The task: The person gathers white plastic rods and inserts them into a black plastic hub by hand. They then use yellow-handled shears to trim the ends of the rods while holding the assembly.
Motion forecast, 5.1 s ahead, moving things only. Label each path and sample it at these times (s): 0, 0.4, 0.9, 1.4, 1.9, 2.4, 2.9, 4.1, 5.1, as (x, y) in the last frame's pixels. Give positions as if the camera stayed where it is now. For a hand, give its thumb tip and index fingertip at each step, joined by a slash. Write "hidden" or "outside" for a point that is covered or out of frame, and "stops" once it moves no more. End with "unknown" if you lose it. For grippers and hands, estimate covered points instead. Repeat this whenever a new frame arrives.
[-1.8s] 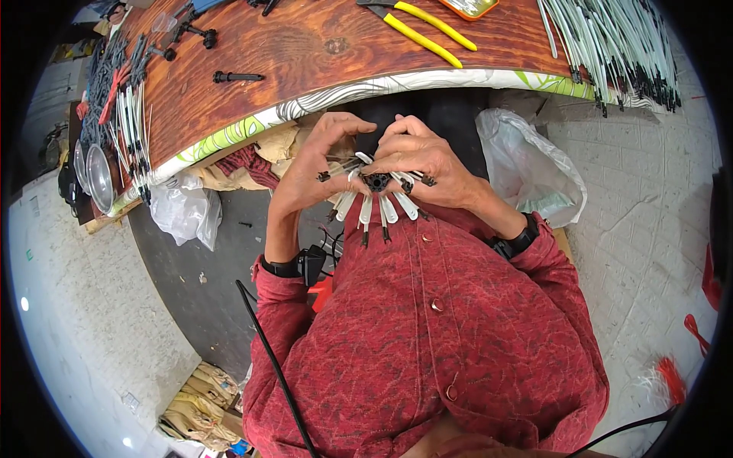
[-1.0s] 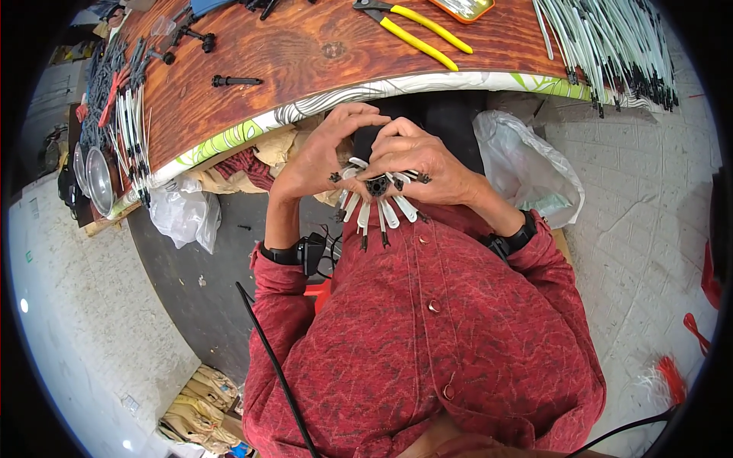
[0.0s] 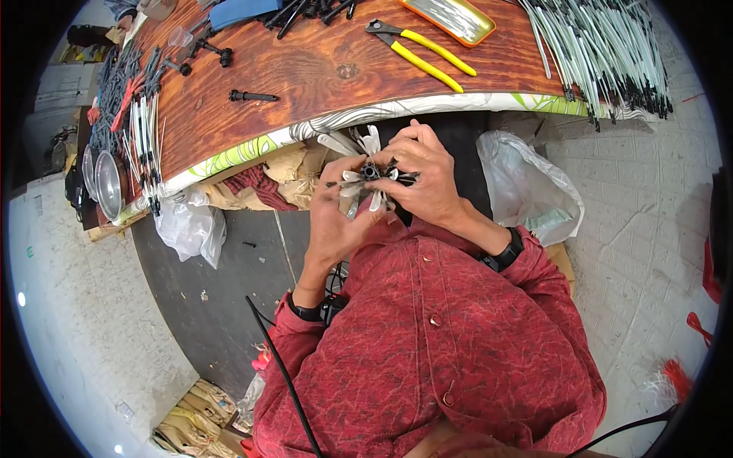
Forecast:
black hub with white plastic rods: (371, 173) (368, 170) (366, 172) (358, 177) (373, 194) (384, 200) (390, 198) stops
left hand: (385, 207)/(363, 162) (379, 189)/(362, 160) (375, 183)/(359, 162) (367, 184)/(355, 168) (381, 203)/(375, 184) (394, 211)/(388, 192) (393, 205)/(394, 186) (396, 199)/(393, 184) (397, 202)/(397, 190)
right hand: (375, 185)/(381, 159) (374, 184)/(381, 159) (384, 178)/(378, 157) (391, 188)/(374, 169) (417, 191)/(393, 185) (406, 202)/(400, 185) (405, 207)/(412, 181) (413, 188)/(405, 178) (424, 188)/(420, 186)

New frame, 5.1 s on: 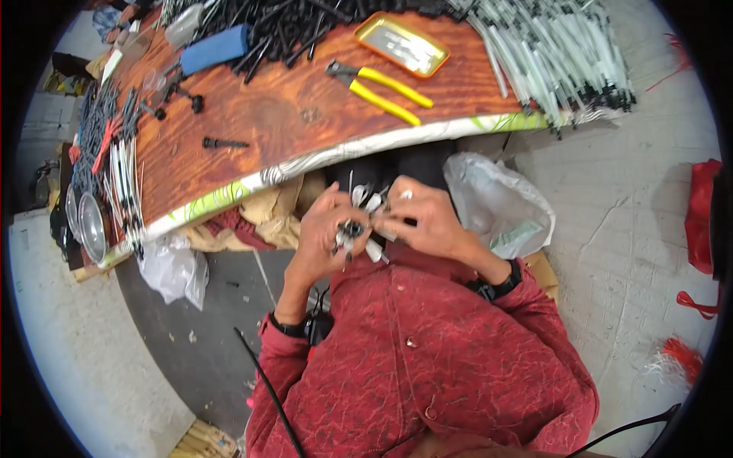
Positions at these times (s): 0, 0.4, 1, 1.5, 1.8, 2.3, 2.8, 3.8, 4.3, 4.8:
yellow-handled shears: (381, 89) (378, 89) (415, 207) (418, 216) (413, 217) (413, 218) (410, 226) (403, 227) (414, 241) (407, 240)
left hand: (367, 235)/(366, 224) (369, 229)/(366, 223) (359, 221)/(359, 203) (362, 224)/(357, 211) (371, 233)/(370, 214) (373, 234)/(374, 215) (369, 240)/(376, 222) (356, 242)/(354, 220) (363, 247)/(363, 227) (365, 244)/(364, 219)
right hand: (391, 220)/(387, 218) (388, 120)/(399, 110) (427, 216)/(427, 220) (429, 229)/(421, 225) (437, 225)/(417, 222) (434, 229)/(414, 222) (414, 240)/(410, 232) (405, 243)/(407, 235) (423, 240)/(435, 256) (415, 238)/(437, 259)

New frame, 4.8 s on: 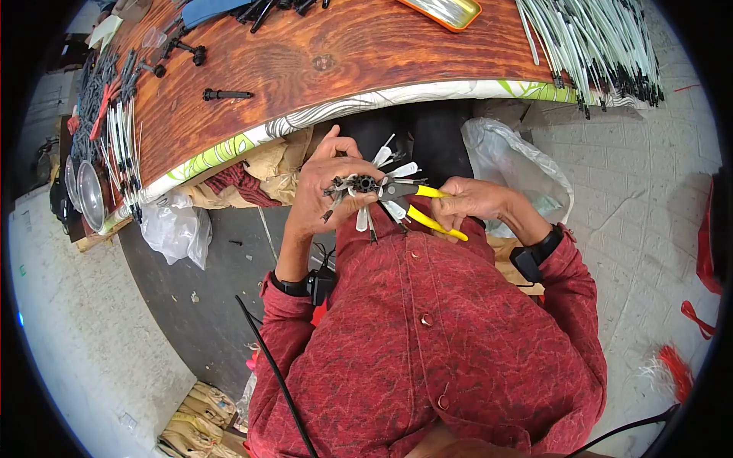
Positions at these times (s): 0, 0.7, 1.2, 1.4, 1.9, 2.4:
left hand: (377, 204)/(377, 177) (369, 205)/(374, 181) (374, 219)/(376, 186) (370, 205)/(375, 180) (367, 205)/(370, 175) (363, 202)/(372, 173)
right hand: (431, 201)/(451, 226) (435, 230)/(436, 214) (443, 237)/(438, 236) (437, 229)/(441, 202) (439, 230)/(432, 213) (438, 202)/(426, 228)

